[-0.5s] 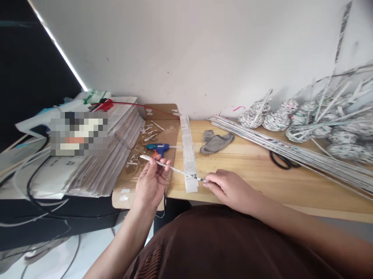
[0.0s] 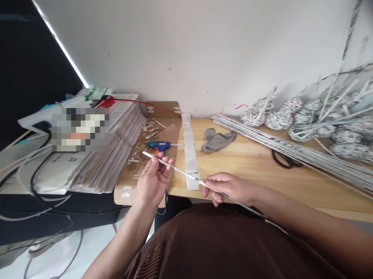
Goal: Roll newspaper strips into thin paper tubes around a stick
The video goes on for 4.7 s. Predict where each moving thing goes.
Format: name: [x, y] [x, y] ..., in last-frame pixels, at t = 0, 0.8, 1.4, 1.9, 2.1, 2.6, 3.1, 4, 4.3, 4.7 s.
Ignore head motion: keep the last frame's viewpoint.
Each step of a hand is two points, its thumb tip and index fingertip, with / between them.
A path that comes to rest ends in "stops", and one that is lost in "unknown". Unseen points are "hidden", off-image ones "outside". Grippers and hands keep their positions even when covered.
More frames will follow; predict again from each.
thin rolled newspaper tube: [191, 177] [189, 176] [187, 173] [184, 170] [185, 171] [186, 175] [187, 174] [189, 180] [184, 174] [182, 172]
left hand: [156, 157]/[161, 155] [149, 157]/[156, 154] [144, 156]/[151, 154] [140, 155]/[147, 154] [141, 156]/[149, 154] [145, 157]/[152, 156] [146, 157]/[153, 156] [149, 157]/[156, 157] [145, 157]/[152, 157] [141, 158]/[149, 156]
right hand: [204, 182]/[204, 195] [206, 180]/[206, 195] [210, 183]/[210, 194] [214, 184]/[215, 192] [213, 181]/[213, 190] [201, 182]/[204, 192] [199, 178]/[201, 192] [195, 181]/[198, 193] [199, 187]/[201, 186] [206, 186]/[207, 190]

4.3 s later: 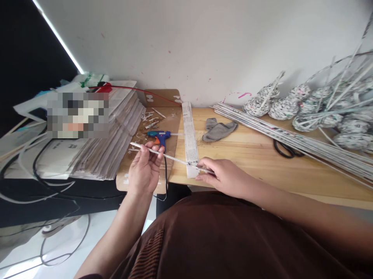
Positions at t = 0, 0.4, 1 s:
right hand: [198, 174]/[201, 174] [205, 173]/[207, 177] [216, 166]/[216, 181]

